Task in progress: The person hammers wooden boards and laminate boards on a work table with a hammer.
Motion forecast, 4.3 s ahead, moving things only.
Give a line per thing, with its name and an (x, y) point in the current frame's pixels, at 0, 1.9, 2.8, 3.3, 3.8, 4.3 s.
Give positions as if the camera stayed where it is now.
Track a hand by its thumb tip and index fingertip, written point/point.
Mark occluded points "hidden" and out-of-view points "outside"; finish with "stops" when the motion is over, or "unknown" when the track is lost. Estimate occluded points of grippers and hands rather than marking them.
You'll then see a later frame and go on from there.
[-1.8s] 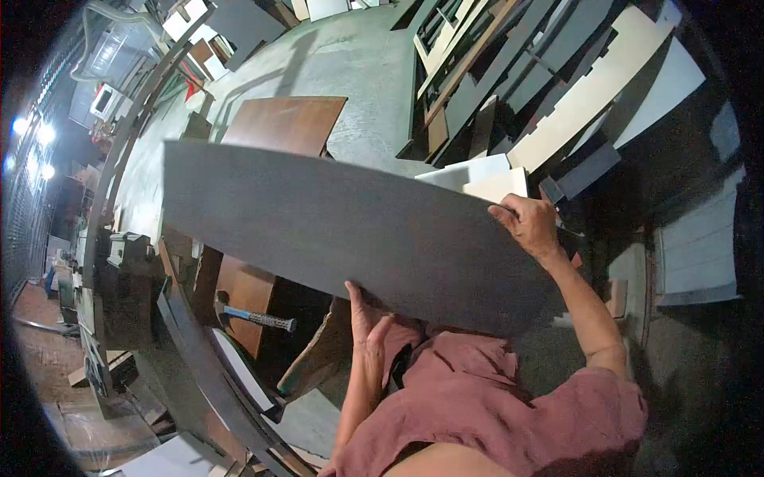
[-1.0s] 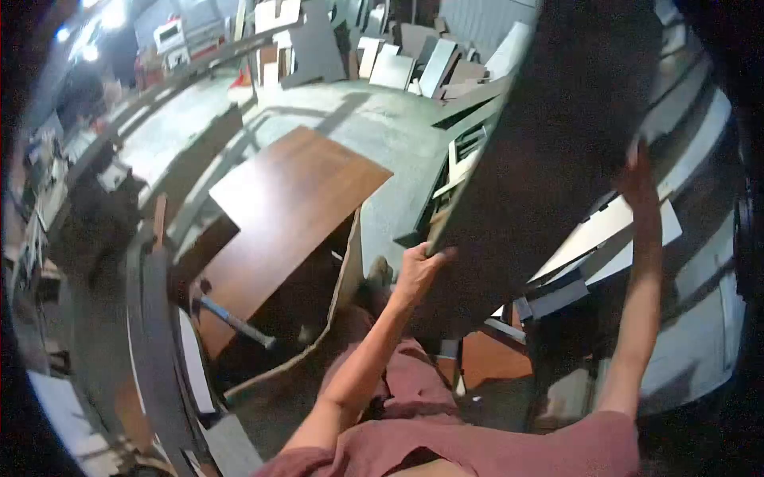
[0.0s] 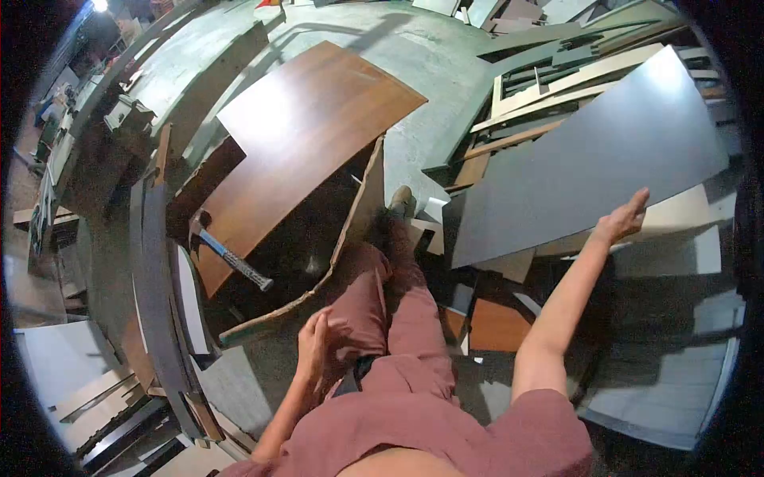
large gray laminate panel: (591, 167) (512, 205) stops
blue-handled claw hammer: (224, 253) (224, 253) (224, 253) (220, 250) (353, 219) (383, 228)
plain dark gray narrow board: (159, 298) (159, 298) (145, 291) (162, 277) (225, 230) (278, 223)
left hand: (326, 314)/(335, 308) (296, 331)/(303, 318) (183, 347)/(151, 337) (212, 361)/(173, 351) (255, 291)/(223, 281) (304, 271)/(263, 260)
right hand: (645, 189)/(646, 194) (501, 262)/(505, 250) (312, 340)/(306, 333) (241, 284)/(240, 253) (368, 267)/(377, 247) (384, 290)/(384, 275)

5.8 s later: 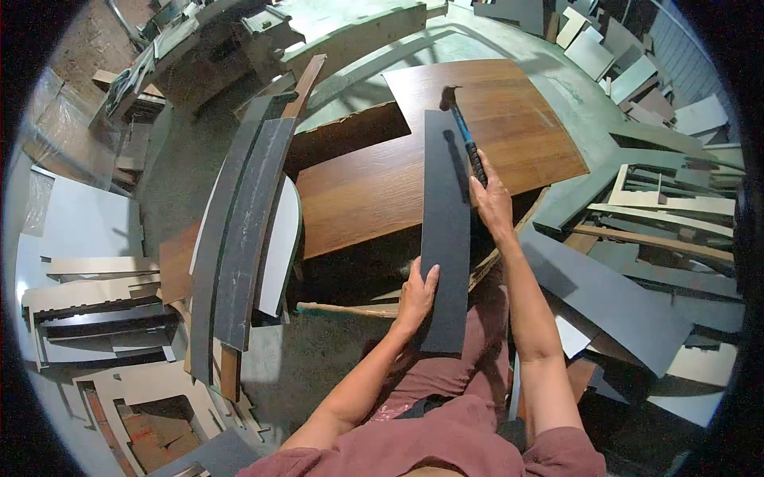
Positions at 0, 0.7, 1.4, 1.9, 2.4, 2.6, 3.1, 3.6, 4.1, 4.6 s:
blue-handled claw hammer: (468, 141) (473, 156) (478, 196) (454, 192) (502, 234) (495, 241) (470, 234) (476, 244) (497, 253) (470, 255)
plain dark gray narrow board: (445, 233) (446, 234) (444, 235) (443, 235) (447, 237) (447, 238) (446, 238) (448, 234) (457, 218) (457, 217)
right hand: (474, 178)/(483, 150) (477, 202)/(489, 172) (480, 241)/(494, 213) (461, 237)/(471, 207) (497, 283)/(513, 253) (493, 291)/(509, 262) (471, 286)/(483, 255) (477, 298)/(488, 268) (494, 303)/(510, 275) (473, 301)/(488, 271)

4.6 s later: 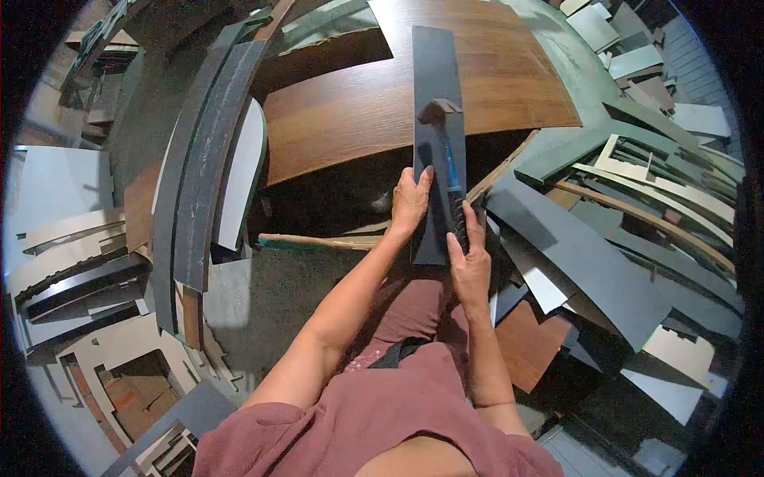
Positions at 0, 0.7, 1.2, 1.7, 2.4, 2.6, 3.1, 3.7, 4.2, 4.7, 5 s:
blue-handled claw hammer: (452, 179) (501, 225) (491, 207) (462, 208) (509, 258) (495, 256) (483, 256) (501, 278) (496, 297) (487, 296) (463, 291)
plain dark gray narrow board: (438, 143) (444, 139) (452, 133) (451, 128) (454, 142) (453, 141) (452, 139) (456, 140) (456, 142) (455, 141) (452, 137)
left hand: (431, 166)/(418, 177) (430, 192)/(419, 205) (442, 184)/(431, 195) (442, 185)/(432, 195) (441, 210)/(435, 210) (443, 210)/(435, 210) (441, 209)/(434, 208) (453, 192)/(436, 189) (452, 183)/(452, 188) stops
right hand: (453, 235)/(472, 201) (493, 281)/(515, 252) (485, 262)/(505, 234) (464, 264)/(481, 234) (492, 315)/(513, 292) (484, 311)/(506, 285) (471, 315)/(493, 288) (486, 334)/(507, 309) (479, 348)/(501, 326) (470, 352)/(492, 328) (461, 346)/(477, 319)

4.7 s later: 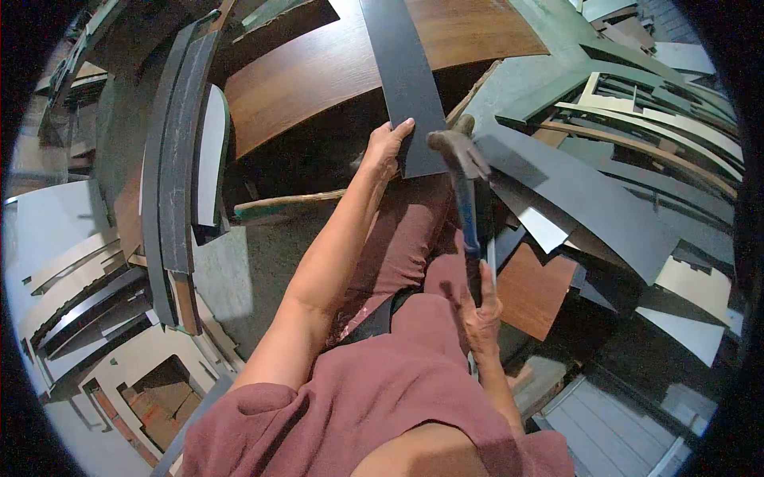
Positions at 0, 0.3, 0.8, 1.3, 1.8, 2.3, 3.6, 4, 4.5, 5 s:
blue-handled claw hammer: (468, 227) (441, 225) (298, 81) (295, 93) stops
plain dark gray narrow board: (407, 78) (397, 75) (364, 58) (380, 28) (561, 154) (574, 256) (558, 253) (551, 259) (547, 267) (547, 267)
left hand: (412, 120)/(413, 123) (411, 120)/(413, 125) (410, 133)/(393, 132) (406, 122)/(398, 107) (497, 230)/(488, 195) (447, 238)/(448, 215) (454, 241)/(455, 217) (445, 247)/(441, 217) (192, 219)/(151, 210) (191, 222)/(149, 210)
right hand: (460, 291)/(479, 260) (449, 285)/(461, 253) (338, 120)/(316, 92) (403, 95)/(428, 65) (542, 189)/(528, 200) (593, 264)/(594, 267) (567, 252)/(582, 249) (558, 248)/(567, 247) (503, 225)/(511, 213) (323, 129)/(329, 92)

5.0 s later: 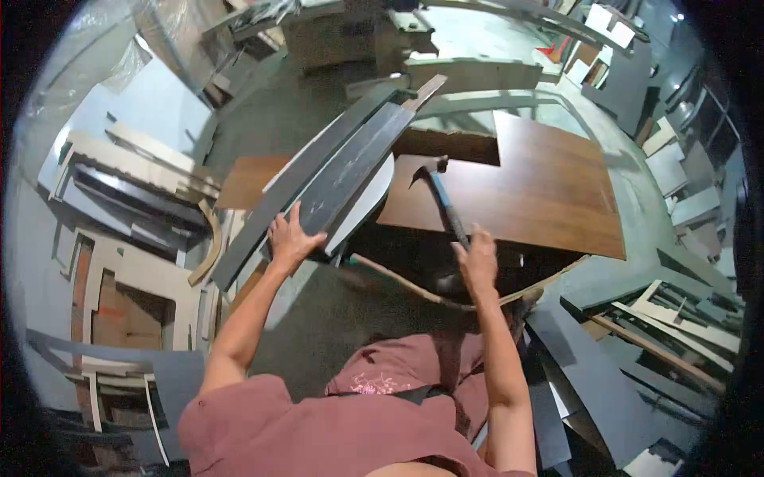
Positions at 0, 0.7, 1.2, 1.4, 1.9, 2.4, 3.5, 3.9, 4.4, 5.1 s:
blue-handled claw hammer: (445, 205) (486, 229) (517, 243) (517, 245) (519, 246) (518, 245) (512, 248) (513, 250) (509, 247) (509, 240)
dark marbled narrow board: (346, 173) (398, 175) (439, 205) (439, 205) (439, 205) (439, 205) (439, 205) (439, 205) (439, 205) (458, 201)
long brown wooden strip: (251, 286) (334, 195) (332, 193) (332, 193) (332, 193) (360, 200) (390, 210) stops
long dark gray strip: (298, 173) (298, 173) (298, 173) (284, 184) (291, 206) (315, 202) (330, 186) stops
thin metal rod tool: hidden hidden hidden hidden (272, 174) (272, 174) (273, 169) (267, 175) (268, 199) (268, 199)
left hand: (322, 238)/(295, 201) (373, 247)/(344, 206) (317, 178)/(284, 159) (293, 194)/(269, 178) (310, 196)/(292, 179) (338, 199)/(320, 181) (261, 196)/(260, 185) (262, 201)/(261, 194) (392, 232)/(378, 202) (459, 260)/(445, 222)
right hand: (459, 248)/(477, 226) (483, 273)/(494, 258) (504, 283)/(514, 269) (502, 283)/(514, 272) (503, 283)/(512, 272) (504, 283)/(513, 274) (502, 286)/(515, 273) stops

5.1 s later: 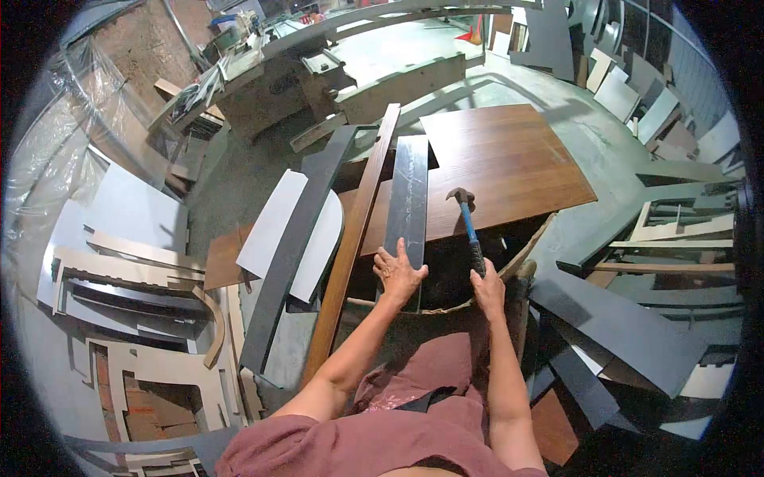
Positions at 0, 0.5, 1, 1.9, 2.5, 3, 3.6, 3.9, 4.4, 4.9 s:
blue-handled claw hammer: (470, 231) (487, 230) (489, 231) (488, 232) (491, 203) (456, 166) (440, 169) (446, 176) (478, 213) (465, 197)
dark marbled narrow board: (407, 215) (427, 229) (440, 243) (451, 246) stops
left hand: (424, 269)/(398, 239) (446, 291)/(421, 262) (434, 262)/(419, 256) (444, 263)/(432, 260) (447, 268)/(427, 249) stops
right hand: (473, 272)/(484, 258) (480, 267)/(490, 258) (480, 268)/(488, 259) (478, 270)/(487, 260) (484, 240)/(498, 221) (451, 199)/(465, 181) (437, 199)/(448, 183) (447, 211)/(456, 191) (474, 252)/(485, 228) (463, 233)/(472, 210)

